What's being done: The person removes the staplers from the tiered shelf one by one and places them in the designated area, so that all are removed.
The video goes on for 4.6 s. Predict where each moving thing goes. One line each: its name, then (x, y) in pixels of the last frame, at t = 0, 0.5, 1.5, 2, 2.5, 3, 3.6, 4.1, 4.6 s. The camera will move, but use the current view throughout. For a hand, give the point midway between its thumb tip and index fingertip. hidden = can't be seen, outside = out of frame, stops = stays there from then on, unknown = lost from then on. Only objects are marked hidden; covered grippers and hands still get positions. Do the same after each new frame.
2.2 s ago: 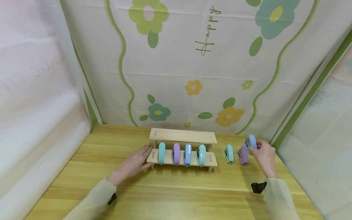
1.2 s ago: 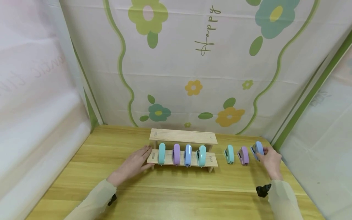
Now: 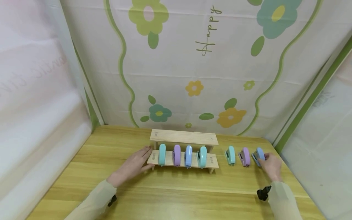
right hand: (264, 160) (265, 161) (264, 161) (265, 158) (258, 154) (244, 155) (224, 159) (210, 162) (203, 160)

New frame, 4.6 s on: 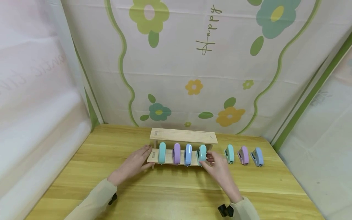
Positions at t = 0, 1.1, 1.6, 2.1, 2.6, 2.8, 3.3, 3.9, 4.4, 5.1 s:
mint green stapler: (202, 155) (202, 154) (203, 154) (207, 154) (213, 156) (218, 158) (226, 162) (234, 169) (237, 172) (237, 174)
right hand: (203, 159) (200, 158) (201, 158) (207, 157) (213, 159) (218, 161) (227, 166) (235, 172) (239, 176) (239, 178)

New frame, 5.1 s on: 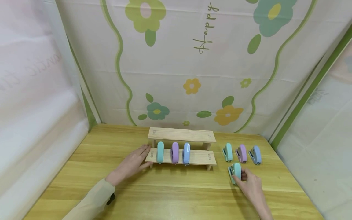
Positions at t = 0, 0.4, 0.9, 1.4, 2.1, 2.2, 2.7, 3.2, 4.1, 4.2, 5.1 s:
right hand: (237, 176) (237, 177) (237, 177) (238, 177) (239, 175) (241, 174) (242, 165) (227, 163) (204, 162) (202, 162) (188, 158)

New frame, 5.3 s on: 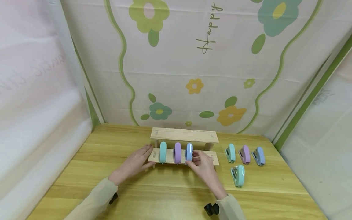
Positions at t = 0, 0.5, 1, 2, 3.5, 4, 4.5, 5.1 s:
blue stapler: (189, 154) (189, 153) (190, 154) (191, 154) (221, 156) (231, 158) (245, 160) (255, 165)
right hand: (189, 158) (189, 158) (189, 158) (192, 158) (224, 160) (234, 161) (248, 164) (259, 169)

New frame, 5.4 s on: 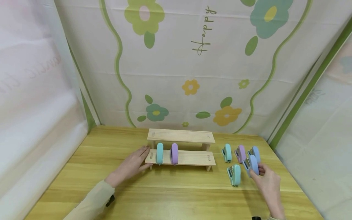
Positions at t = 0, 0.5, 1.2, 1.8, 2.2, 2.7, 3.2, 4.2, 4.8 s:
blue stapler: (251, 166) (253, 169) (252, 173) (251, 173) stops
right hand: (256, 170) (257, 173) (256, 177) (256, 178) (256, 178) (255, 178) (254, 179) (256, 170) (239, 160)

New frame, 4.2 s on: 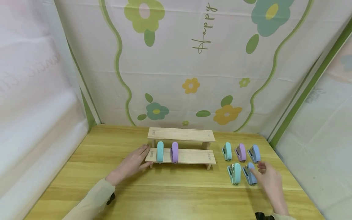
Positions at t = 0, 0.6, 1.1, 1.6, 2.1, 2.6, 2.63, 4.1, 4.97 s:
purple stapler: (174, 152) (174, 152) (174, 152) (174, 152) (174, 152) (175, 152) (175, 152) (176, 152) (189, 151)
right hand: (256, 168) (239, 159) (216, 157) (198, 157) (183, 157) (175, 157) (175, 157) (176, 156) (190, 154)

